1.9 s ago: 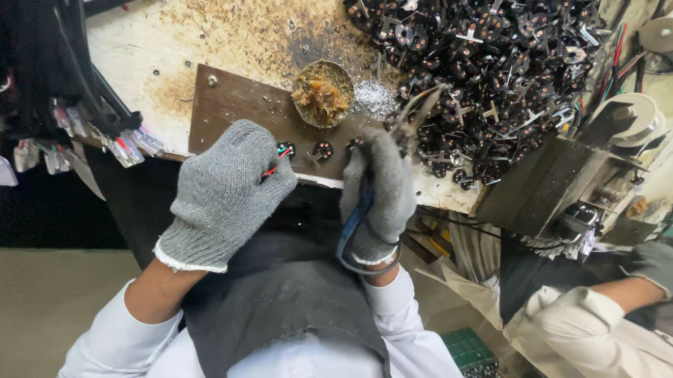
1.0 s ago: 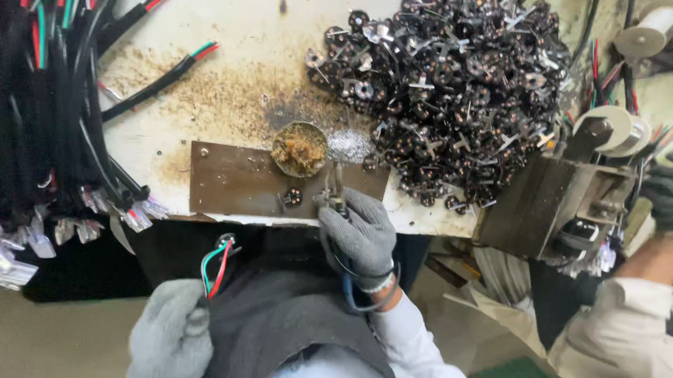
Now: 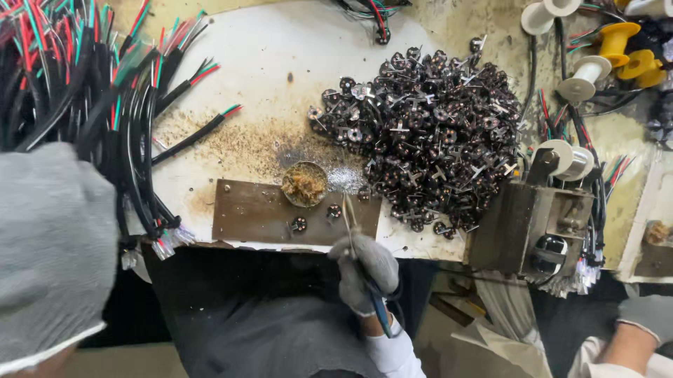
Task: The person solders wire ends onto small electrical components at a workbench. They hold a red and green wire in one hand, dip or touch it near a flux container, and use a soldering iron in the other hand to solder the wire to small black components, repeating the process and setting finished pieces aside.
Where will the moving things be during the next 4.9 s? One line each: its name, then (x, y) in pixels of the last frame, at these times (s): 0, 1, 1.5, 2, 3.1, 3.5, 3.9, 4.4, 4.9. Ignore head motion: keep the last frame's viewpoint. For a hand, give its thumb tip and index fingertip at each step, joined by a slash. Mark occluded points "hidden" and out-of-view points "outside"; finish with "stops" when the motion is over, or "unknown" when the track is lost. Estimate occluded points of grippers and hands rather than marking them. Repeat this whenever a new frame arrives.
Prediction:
blue-handled soldering iron: (357, 254) (371, 262) (365, 255) (366, 260) (338, 252) (369, 281) (355, 303) (357, 296) (370, 289)
black cable with red and green wires: hidden (325, 268) (314, 280) (312, 300) (275, 250) (285, 261) (290, 259) (297, 246) (293, 255)
left hand: (111, 204)/(117, 194) (311, 279)/(309, 267) (304, 278)/(304, 262) (314, 286)/(313, 288) (283, 238)/(280, 233) (296, 252)/(291, 247) (300, 255)/(292, 248) (299, 252)/(293, 245) (303, 256)/(293, 250)
right hand: (461, 268)/(480, 245) (344, 266)/(363, 241) (332, 280)/(359, 238) (332, 285)/(363, 246) (316, 250)/(330, 245) (345, 273)/(347, 271) (340, 294)/(345, 284) (339, 299)/(346, 280) (347, 274)/(350, 272)

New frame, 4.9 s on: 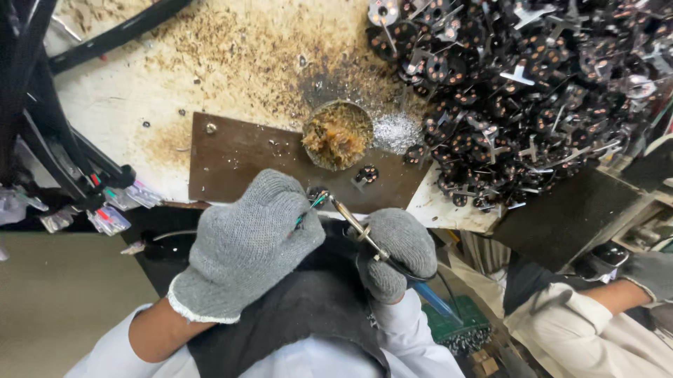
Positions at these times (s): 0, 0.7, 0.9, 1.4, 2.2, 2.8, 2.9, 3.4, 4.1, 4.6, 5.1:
blue-handled soldering iron: (384, 255) (373, 255) (369, 253) (389, 239) (390, 214) (435, 240) (409, 245) (412, 213) (357, 223) (360, 212) (386, 237)
black cable with red and green wires: (301, 217) (301, 217) (300, 218) (299, 215) (302, 210) (323, 242) (330, 244) (316, 189) (313, 203) (305, 196) (310, 188)
small round black component: (318, 196) (318, 196) (318, 196) (318, 196) (316, 203) (334, 228) (344, 234) (329, 193) (327, 206) (316, 192) (315, 189)
left hand: (314, 220)/(302, 211) (315, 217)/(301, 210) (317, 219)/(301, 212) (316, 211)/(302, 203) (316, 210)/(300, 201) (314, 258)/(320, 242) (319, 262)/(323, 248) (320, 197)/(311, 198) (302, 210)/(303, 202) (310, 201)/(300, 194) (314, 201)/(304, 201)
right hand: (359, 234)/(361, 230) (350, 258)/(360, 235) (349, 253)/(359, 231) (364, 237)/(363, 217) (391, 220)/(387, 206) (366, 243)/(393, 232) (362, 246)/(395, 230) (369, 205)/(414, 194) (313, 206)/(336, 206) (324, 192)/(334, 190) (358, 222)/(361, 215)

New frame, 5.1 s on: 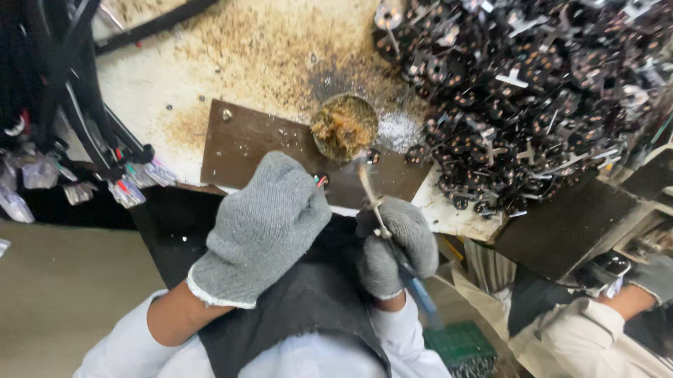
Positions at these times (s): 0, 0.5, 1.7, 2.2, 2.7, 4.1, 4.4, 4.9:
blue-handled soldering iron: (387, 237) (373, 262) (372, 256) (362, 247) (359, 244) (433, 216) (406, 207) (366, 206)
black cable with red and green wires: (316, 184) (320, 192) (321, 191) (297, 198) (302, 192) (296, 186) (288, 190) (280, 185)
small round black component: (320, 180) (323, 188) (324, 187) (310, 183) (315, 179) (308, 176) (306, 176) (303, 171)
small round black component: (416, 154) (416, 154) (416, 154) (416, 154) (416, 154) (416, 154) (391, 172) hidden
left hand: (318, 197)/(308, 195) (320, 211)/(310, 196) (323, 215)/(313, 199) (312, 204)/(299, 194) (316, 200)/(300, 192) (305, 197)/(294, 190) (305, 193)/(293, 188) (292, 194)/(274, 185)
right hand: (360, 221)/(363, 215) (359, 247)/(363, 233) (358, 244)/(361, 231) (366, 228)/(367, 207) (354, 233)/(353, 214) (385, 191)/(430, 184) (388, 185)/(406, 171) (363, 189)/(373, 173)

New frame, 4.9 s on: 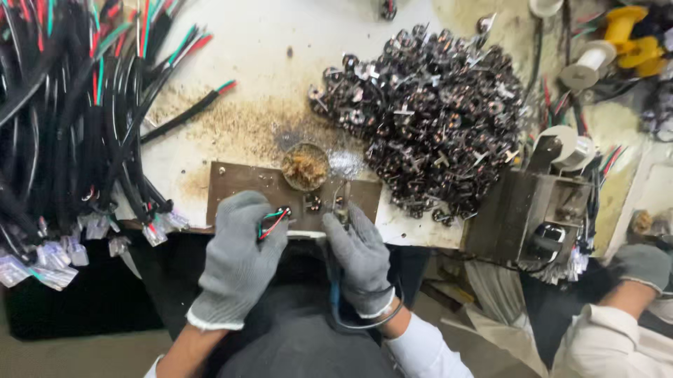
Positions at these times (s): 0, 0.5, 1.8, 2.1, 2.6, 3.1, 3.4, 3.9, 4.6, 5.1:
blue-handled soldering iron: (338, 231) (348, 212) (486, 243) (366, 252) (376, 247) (372, 275) (349, 239) (368, 245) (362, 280) (362, 279)
black cable with red and green wires: hidden hidden (323, 263) (325, 255) (317, 269) (285, 245) (279, 234) (283, 240) (290, 242) (287, 245)
left hand: (278, 233)/(262, 225) (333, 86)/(337, 71) (309, 282)/(309, 271) (308, 277)/(307, 259) (323, 289)/(315, 284) (292, 222)/(286, 221) (289, 209)/(281, 213) (293, 233)/(288, 226) (300, 239)/(292, 236) (300, 240)/(291, 238)
right hand: (334, 220)/(336, 203) (327, 216)/(325, 203) (390, 237)/(409, 229) (341, 261)/(372, 228) (339, 262)/(367, 228) (339, 261)/(342, 243) (326, 227)/(333, 217) (331, 244)/(343, 229) (350, 277)/(352, 261) (342, 267)/(344, 257)

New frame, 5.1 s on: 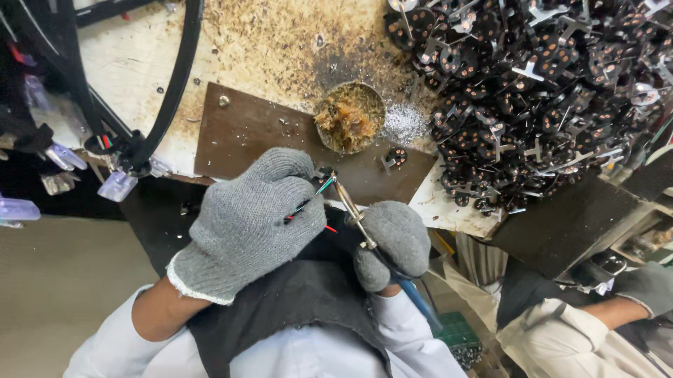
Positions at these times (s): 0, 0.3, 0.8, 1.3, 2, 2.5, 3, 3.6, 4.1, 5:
blue-handled soldering iron: (375, 249) (375, 243) (387, 249) (396, 236) (386, 241) (498, 267) (407, 228) (404, 240) (398, 238) (402, 222)
black cable with red and green wires: (302, 206) (305, 202) (308, 206) (321, 188) (310, 201) (300, 198) (302, 205) (315, 206) (333, 224) (308, 166)
small round black component: (325, 176) (325, 176) (325, 176) (325, 176) (325, 176) (328, 176) (327, 178) (325, 178) (342, 207) (334, 168)
left hand: (320, 202)/(309, 198) (321, 200)/(309, 196) (321, 206)/(311, 203) (328, 199)/(316, 195) (322, 197)/(307, 199) (320, 193)/(307, 194) (314, 200)/(308, 196) (317, 221)/(309, 200) (330, 249)/(326, 231) (323, 174)/(312, 173)
right hand: (356, 230)/(359, 217) (354, 231)/(359, 216) (365, 241)/(368, 222) (365, 233)/(371, 212) (375, 252)/(368, 226) (421, 201)/(434, 185) (384, 237)/(410, 209) (401, 233)/(395, 224) (353, 256)/(403, 224) (367, 204)/(421, 201)

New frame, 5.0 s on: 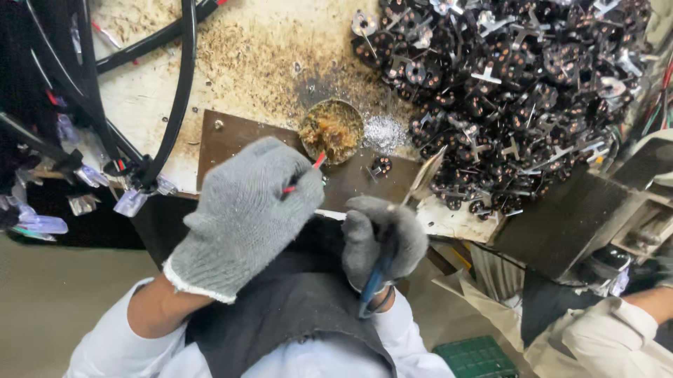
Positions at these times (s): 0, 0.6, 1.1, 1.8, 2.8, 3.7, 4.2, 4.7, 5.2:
blue-handled soldering iron: (395, 229) (357, 226) (356, 219) (393, 251) (357, 259) (365, 259) (373, 255) (466, 284) (412, 234)
black cable with red and green wires: (300, 181) (313, 205) (305, 201) (301, 218) (303, 213) (304, 214) (304, 214) (305, 210) (303, 206)
small round black component: (321, 180) (323, 205) (315, 195) (312, 196) (312, 193) (315, 194) (315, 195) (316, 192) (315, 189)
left hand: (314, 187)/(303, 186) (305, 216)/(306, 207) (307, 206)/(300, 197) (315, 215)/(301, 213) (319, 215)/(303, 211) (316, 217)/(299, 211) (317, 213)/(297, 211) stops
right hand: (362, 215)/(411, 208) (310, 215)/(330, 198) (326, 199)/(344, 194) (371, 244)/(366, 226) (353, 261)/(357, 241) (350, 252)/(354, 237) (342, 260)/(347, 238) (432, 253)/(433, 224) (386, 205)/(410, 194)

